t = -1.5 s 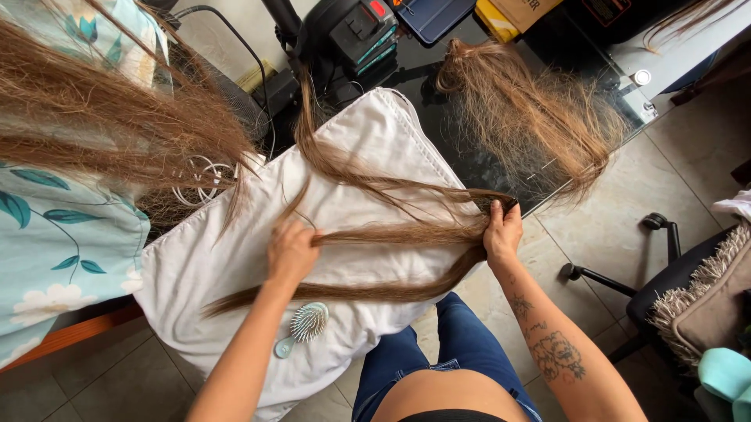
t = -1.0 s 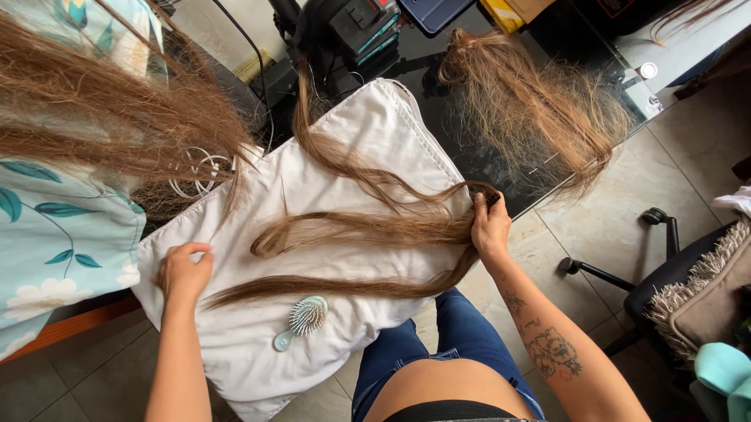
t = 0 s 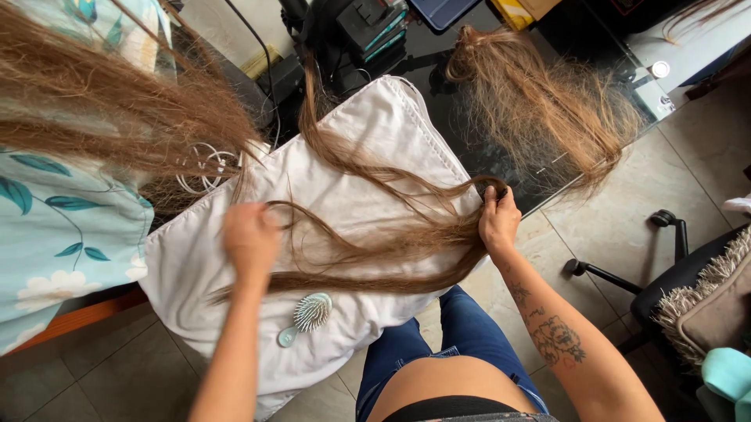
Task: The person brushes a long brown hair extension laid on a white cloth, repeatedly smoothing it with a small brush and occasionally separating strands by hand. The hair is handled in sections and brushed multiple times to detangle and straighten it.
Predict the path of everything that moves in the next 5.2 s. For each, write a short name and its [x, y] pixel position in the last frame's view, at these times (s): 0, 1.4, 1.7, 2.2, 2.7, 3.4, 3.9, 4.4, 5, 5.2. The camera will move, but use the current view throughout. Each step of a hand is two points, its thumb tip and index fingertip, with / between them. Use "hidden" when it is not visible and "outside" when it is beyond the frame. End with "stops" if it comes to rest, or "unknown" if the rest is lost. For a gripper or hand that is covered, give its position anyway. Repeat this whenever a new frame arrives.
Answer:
long smooth brown hair extension: [397, 243] [419, 234] [425, 233] [430, 228] [427, 236] [404, 223] [413, 227] [385, 219] [378, 216] [384, 213]
small light blue hairbrush: [309, 315] [309, 315] [309, 315] [309, 315] [309, 315] [309, 315] [309, 315] [309, 315] [327, 317] [320, 304]
left hand: [273, 223]/[267, 217] [434, 237]/[432, 237] [427, 219]/[423, 222] [427, 235]/[419, 229] [420, 240]/[412, 240] [386, 228]/[372, 229] [410, 230]/[406, 225] [282, 223]/[254, 213] [316, 334]/[310, 329] [321, 323]/[311, 312]
right hand: [493, 186]/[493, 190] [440, 234]/[439, 242] [442, 238]/[444, 244] [500, 245]/[503, 246] [482, 224]/[494, 229] [498, 187]/[500, 185] [500, 178]/[511, 166] [494, 174]/[523, 159] [472, 175]/[486, 189] [478, 168]/[490, 176]

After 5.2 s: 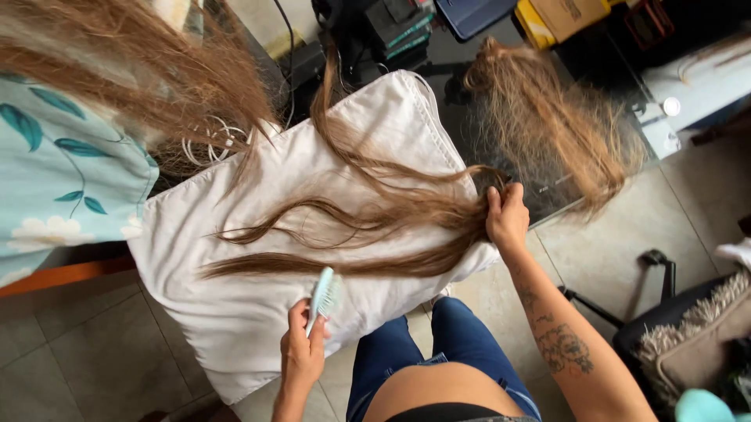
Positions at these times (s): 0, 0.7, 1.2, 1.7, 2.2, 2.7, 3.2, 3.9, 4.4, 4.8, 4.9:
long smooth brown hair extension: [393, 216] [386, 213] [404, 207] [389, 208] [387, 210] [386, 200] [387, 207] [386, 219] [387, 213] stops
small light blue hairbrush: [322, 297] [406, 205] [395, 196] [343, 185] [349, 188] [412, 195] [345, 193] [337, 211] [226, 216] [216, 225] [138, 280]
left hand: [318, 317]/[309, 304] [410, 218]/[398, 193] [392, 206]/[378, 183] [342, 194]/[328, 186] [350, 200]/[331, 189] [416, 217]/[400, 196] [334, 210]/[323, 199] [332, 224]/[321, 210] [250, 221]/[234, 215] [219, 241]/[213, 233] [127, 290]/[139, 292]
right hand: [494, 184]/[504, 194] [475, 182]/[486, 186] [474, 185]/[483, 186] [473, 181]/[484, 182] [471, 180]/[484, 179] [472, 182]/[484, 183] [476, 180]/[490, 181] [488, 180]/[508, 178] [492, 179]/[506, 182] [491, 182]/[505, 184] [493, 182]/[506, 190]

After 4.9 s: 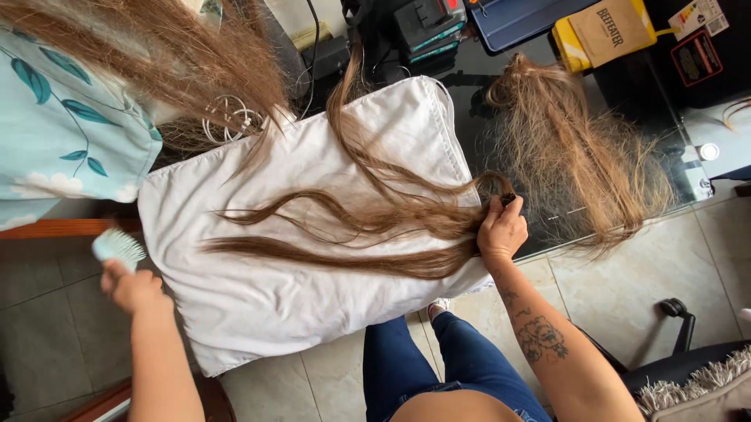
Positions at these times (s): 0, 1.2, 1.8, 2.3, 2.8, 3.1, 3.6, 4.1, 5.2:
long smooth brown hair extension: [390, 218] [392, 217] [390, 215] [388, 231] [379, 225] [379, 220] [375, 214] [380, 226] [390, 223]
small light blue hairbrush: [119, 251] [319, 297] [319, 318] [328, 248] [217, 234] [316, 235] [84, 281] [201, 232] [343, 214]
left hand: [108, 260]/[120, 263] [315, 318]/[310, 288] [330, 333]/[307, 310] [333, 259]/[314, 246] [250, 241]/[227, 232] [331, 252]/[315, 230] [95, 296]/[78, 297] [237, 232]/[204, 225] [359, 227]/[349, 203]
right hand: [496, 199]/[508, 208] [493, 198]/[504, 208] [487, 196]/[500, 213] [481, 199]/[491, 212] [482, 197]/[492, 209] [480, 197]/[491, 209] [478, 195]/[489, 209] [474, 196]/[483, 214] [480, 199]/[488, 217]

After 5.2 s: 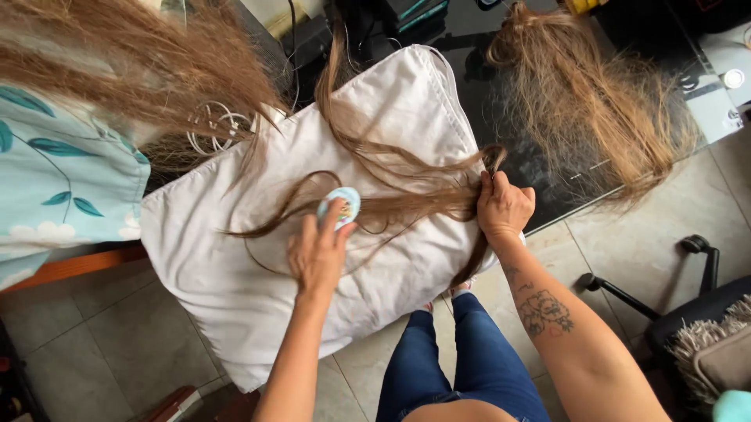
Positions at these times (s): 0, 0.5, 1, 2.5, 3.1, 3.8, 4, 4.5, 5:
long smooth brown hair extension: [390, 209] [386, 211] [364, 206] [378, 208] [411, 203] [427, 174] [402, 173] [359, 191] [377, 208]
small light blue hairbrush: [337, 210] [156, 285] [384, 201] hidden [383, 82] [425, 98] [372, 156] [399, 183] [173, 236]
left hand: [355, 221]/[341, 198] [147, 291]/[152, 293] [396, 226]/[385, 201] unknown

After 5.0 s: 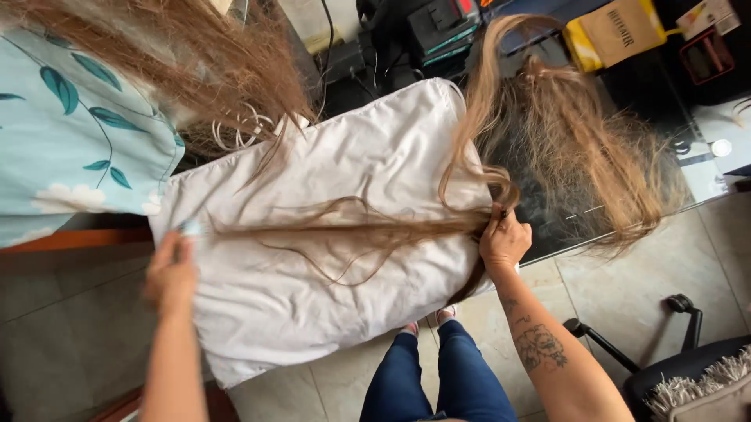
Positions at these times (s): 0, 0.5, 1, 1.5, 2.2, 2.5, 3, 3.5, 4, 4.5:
small light blue hairbrush: [188, 234] [420, 219] [195, 261] [420, 215] [227, 210] [352, 203] [60, 284] [193, 323] [401, 250] [232, 286]
left hand: [179, 255]/[167, 239] [420, 235]/[411, 211] [209, 255]/[195, 253] [424, 233]/[423, 208] [237, 213]/[222, 203] [340, 228]/[330, 207] [66, 290]/[57, 289] [212, 344]/[196, 336] [407, 274]/[407, 245] [230, 305]/[214, 287]
right hand: [496, 207]/[499, 220] [495, 206]/[498, 227] [493, 206]/[496, 223] [491, 204]/[494, 224] [498, 206]/[496, 219] [498, 206]/[496, 217] [504, 208]/[505, 201] [496, 217]/[499, 224] stops

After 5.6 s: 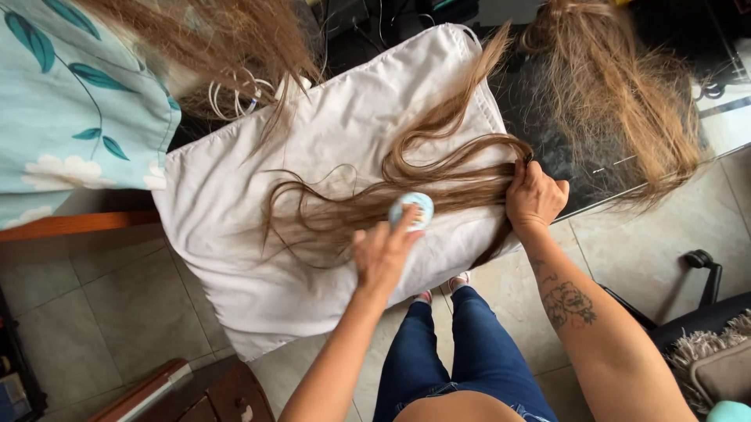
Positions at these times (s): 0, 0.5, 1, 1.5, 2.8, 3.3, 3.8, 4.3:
long smooth brown hair extension: [393, 197] [407, 208] [403, 207] [413, 202] [403, 205] [403, 215] [440, 197] [467, 218]
small light blue hairbrush: [410, 215] [320, 237] [350, 240] [320, 242] [269, 233] [328, 253] [427, 207] [463, 247]
left hand: [400, 227]/[387, 226] [324, 254]/[314, 227] [331, 261]/[317, 249] [307, 276]/[303, 260] [303, 257]/[309, 251] [350, 284]/[343, 270] [431, 231]/[424, 184] [463, 263]/[475, 228]
right hand: [518, 163]/[526, 181] [511, 162]/[520, 180] [520, 155]/[529, 176] [537, 161]/[545, 181] [457, 173]/[471, 138] [412, 119]/[432, 128] [521, 176]/[545, 161] [561, 178]/[591, 163]

